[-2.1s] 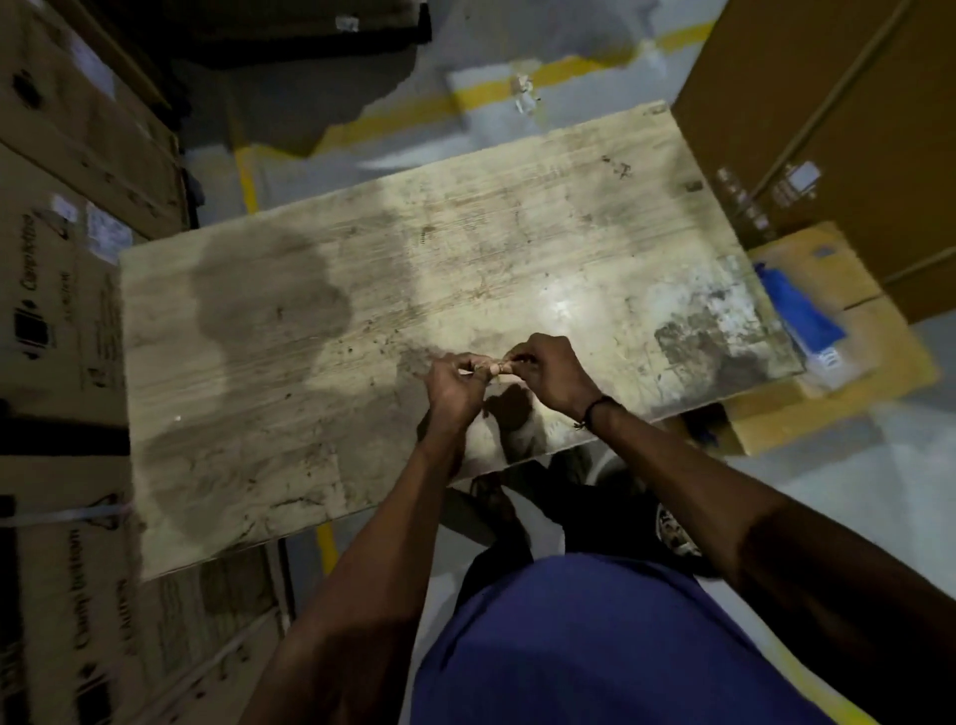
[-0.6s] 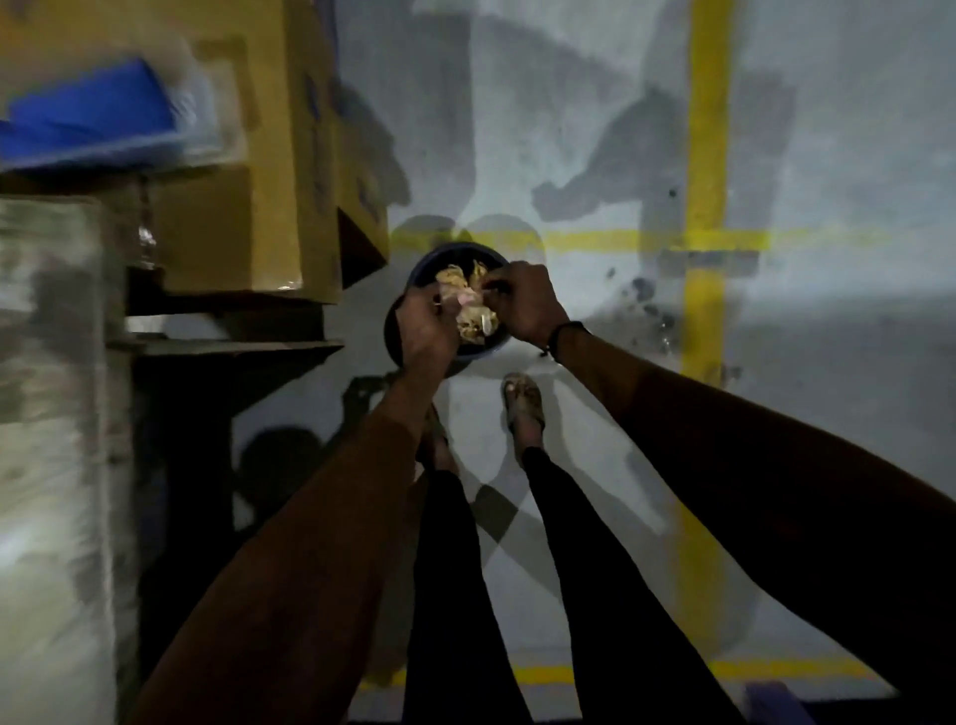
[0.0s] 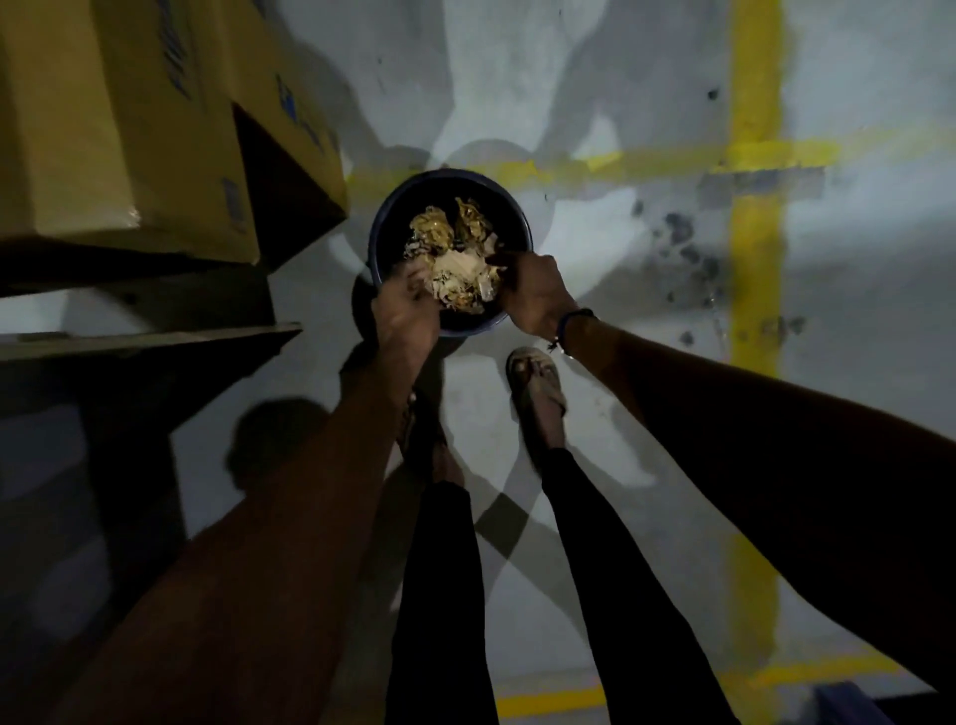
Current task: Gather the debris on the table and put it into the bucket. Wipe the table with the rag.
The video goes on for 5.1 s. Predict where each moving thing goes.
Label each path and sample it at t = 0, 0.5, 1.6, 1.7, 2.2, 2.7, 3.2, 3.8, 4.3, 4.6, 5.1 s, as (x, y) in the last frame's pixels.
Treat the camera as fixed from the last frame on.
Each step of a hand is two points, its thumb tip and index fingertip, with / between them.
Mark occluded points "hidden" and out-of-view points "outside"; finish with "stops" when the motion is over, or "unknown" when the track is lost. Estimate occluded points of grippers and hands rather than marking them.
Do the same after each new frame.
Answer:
left hand: (418, 297)/(424, 271) (267, 345)/(286, 292) unknown
right hand: (502, 287)/(493, 265) (486, 288)/(448, 248) unknown

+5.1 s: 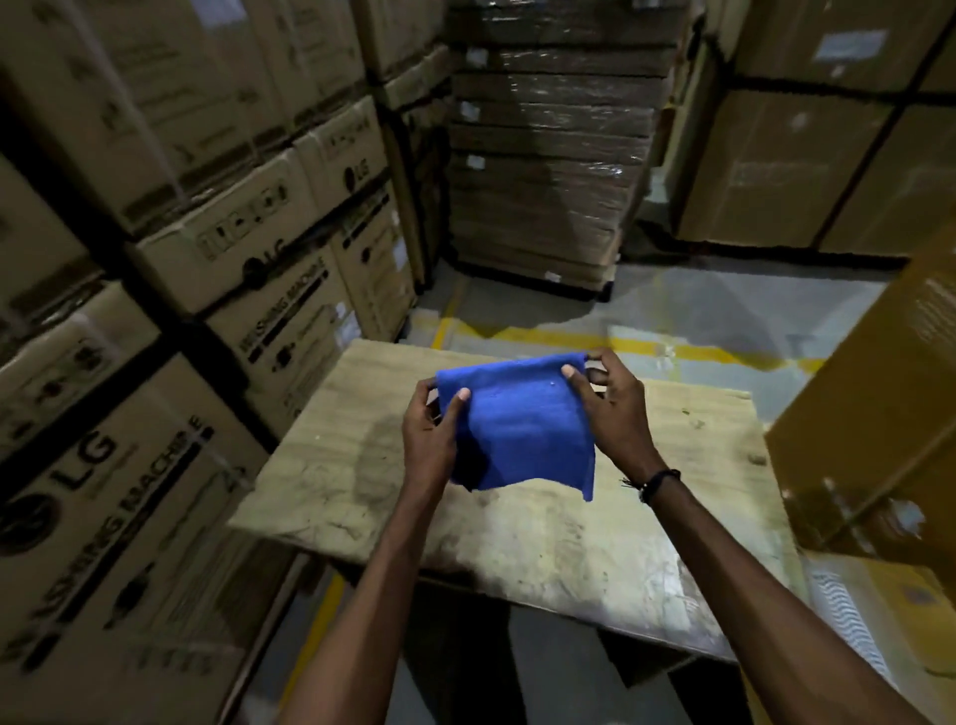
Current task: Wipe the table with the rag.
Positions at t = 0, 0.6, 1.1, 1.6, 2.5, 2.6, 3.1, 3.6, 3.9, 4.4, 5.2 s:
blue rag: (520, 422) (348, 447) (305, 515) (327, 486) (319, 489) (321, 491) (335, 453) (295, 503) (324, 466) (352, 411) (371, 364)
left hand: (466, 392)/(454, 386) (303, 447)/(298, 422) (278, 512)/(271, 463) (300, 490)/(297, 450) (308, 476)/(313, 459) (314, 475)/(314, 457) (325, 443)/(326, 420) (285, 491)/(290, 465) (315, 456)/(318, 433) (341, 400)/(340, 381) (355, 357)/(354, 344)
right hand: (568, 366)/(576, 364) (384, 445)/(376, 396) (328, 508)/(340, 449) (350, 489)/(360, 452) (311, 475)/(333, 455) (319, 475)/(344, 455) (332, 441)/(347, 418) (296, 493)/(310, 465) (323, 456)/(335, 430) (349, 400)/(359, 381) (359, 355)/(371, 340)

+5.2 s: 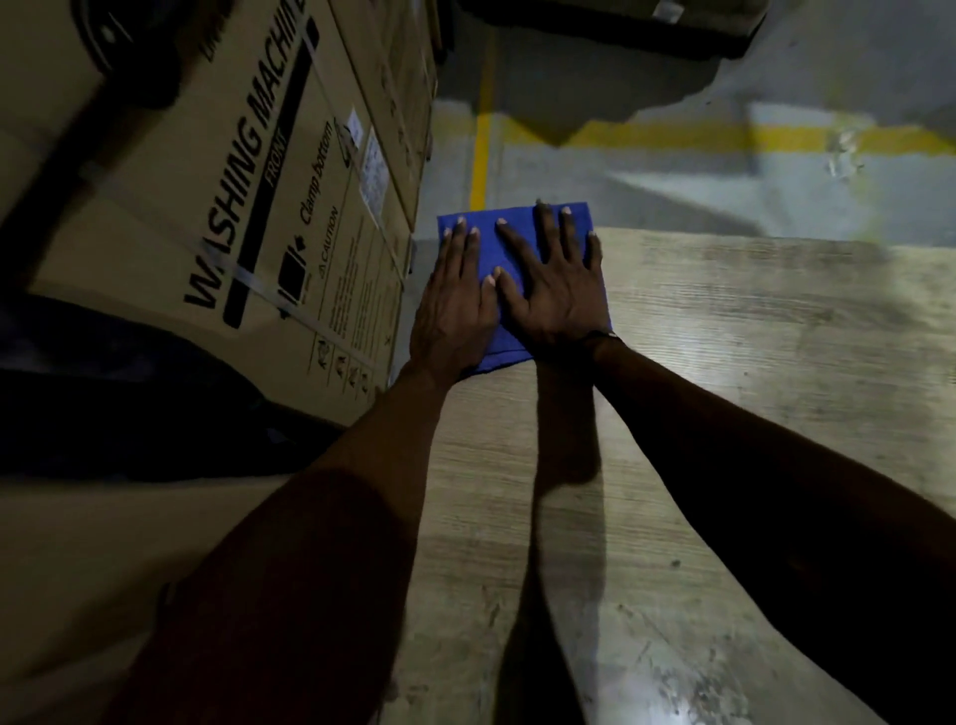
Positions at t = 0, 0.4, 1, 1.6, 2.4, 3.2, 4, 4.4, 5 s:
blue rag: (518, 284) (516, 382) (531, 525) (596, 654) (654, 653) (712, 579) (663, 476) (632, 455) (662, 348)
left hand: (488, 276)/(466, 237) (455, 420)/(420, 373) (434, 545)/(421, 487) (466, 556)/(437, 489) (493, 628)/(464, 562) (492, 621)/(466, 557) (502, 420)/(489, 380) stops
right hand: (500, 271)/(511, 220) (476, 383)/(498, 321) (467, 516)/(496, 452) (524, 644)/(561, 565) (575, 635)/(626, 563) (640, 552)/(696, 496) (595, 468)/(633, 405) (565, 451)/(593, 386) (601, 332)/(641, 283)

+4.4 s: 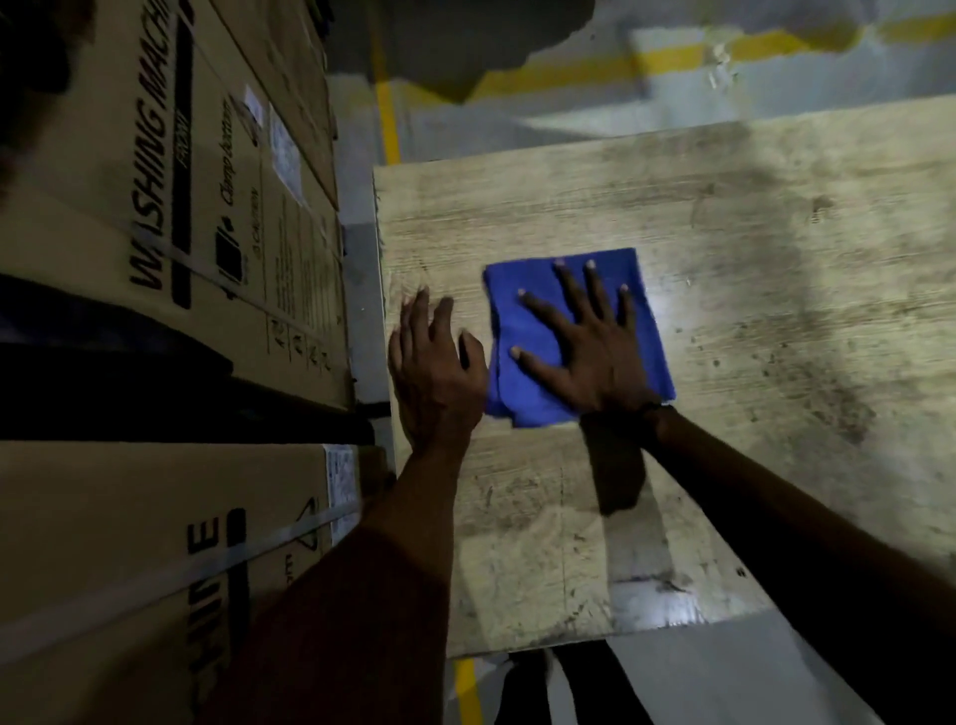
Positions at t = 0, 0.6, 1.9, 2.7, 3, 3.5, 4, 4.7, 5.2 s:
blue rag: (575, 336) (582, 243) (548, 201) (589, 180) (538, 235) (535, 248) (547, 270) (579, 270) (575, 368)
left hand: (459, 334)/(444, 302) (460, 333)/(444, 299) (446, 225)/(427, 185) (448, 222)/(427, 186) (446, 225)/(427, 187) (444, 226)/(426, 186) (444, 222)/(424, 190) (453, 278)/(439, 243) (464, 401)/(452, 357)
right hand: (519, 348)/(531, 287) (528, 240)/(553, 191) (501, 192)/(519, 150) (538, 164)/(563, 125) (486, 241)/(497, 189) (486, 255)/(494, 203) (501, 280)/(509, 224) (528, 271)/(551, 218) (520, 366)/(546, 306)

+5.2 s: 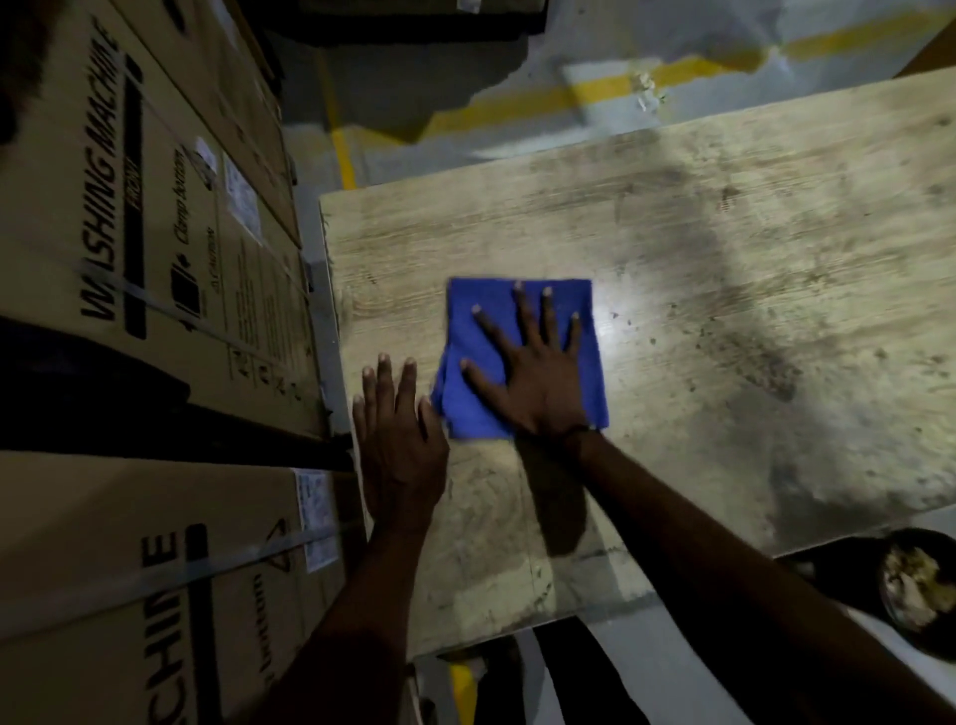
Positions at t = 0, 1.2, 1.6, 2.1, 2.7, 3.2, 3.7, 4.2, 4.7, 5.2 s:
blue rag: (523, 359) (657, 495) (640, 511) (658, 470) (658, 373) (614, 358) (637, 331) (641, 261) (618, 239) (597, 200)
left hand: (419, 400)/(406, 361) (469, 462)/(433, 422) (466, 462)/(430, 422) (517, 390)/(495, 349) (519, 357)/(498, 319) (521, 358)/(498, 321) (518, 350)/(498, 310) (515, 238)/(493, 204) stops
right hand: (471, 362)/(489, 304) (599, 500)/(609, 438) (583, 524)/(585, 459) (604, 482)/(605, 420) (607, 378)/(617, 325) (562, 372)/(568, 316) (588, 339)/(595, 287) (593, 263)/(607, 216) (574, 240)/(581, 199) (564, 193)/(564, 165)

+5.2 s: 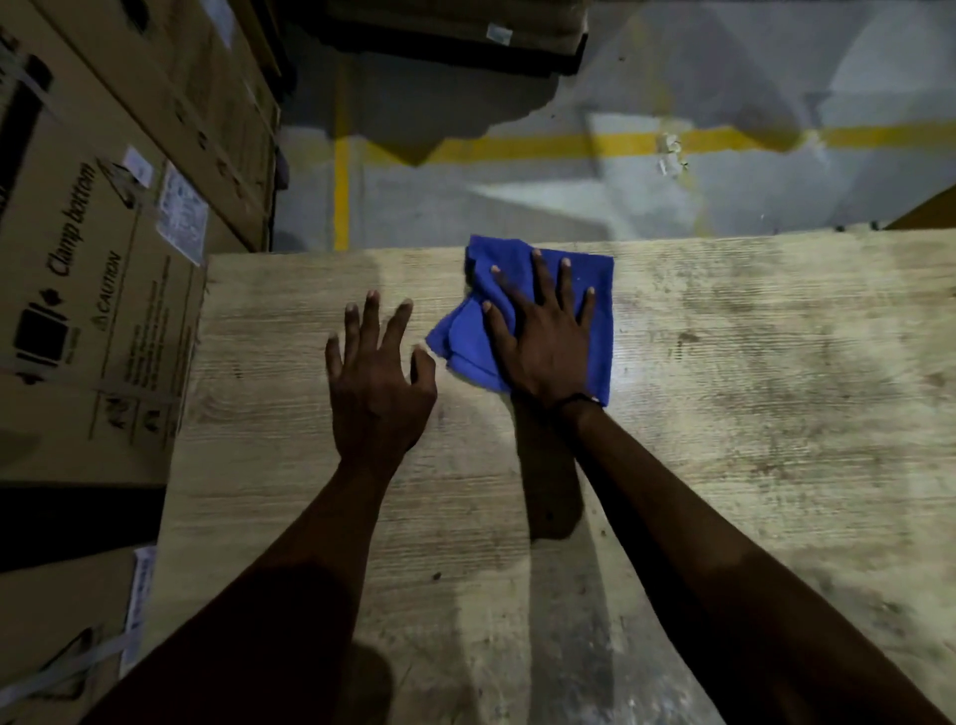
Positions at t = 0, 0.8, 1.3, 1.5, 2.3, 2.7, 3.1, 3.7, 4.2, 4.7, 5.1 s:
blue rag: (530, 318) (588, 285) (576, 311) (528, 386) (539, 372) (511, 546) (491, 666) outside outside (766, 716) (697, 583)
left hand: (413, 349)/(396, 300) (412, 350)/(398, 300) (413, 350)/(398, 302) (412, 351)/(399, 303) (402, 347)/(387, 294) (394, 416)/(363, 360) (376, 570)/(345, 509) (383, 576)/(347, 513) (508, 631)/(495, 561) (562, 514)/(539, 454) (559, 508)/(540, 451)
right hand: (490, 307)/(502, 269) (542, 273)/(568, 234) (525, 304)/(555, 256) (469, 379)/(497, 321) (483, 365)/(513, 313) (447, 551)/(463, 478) (414, 679)/(433, 590) outside/(541, 657) outside/(650, 652) (689, 708)/(706, 626) (632, 588)/(649, 513)

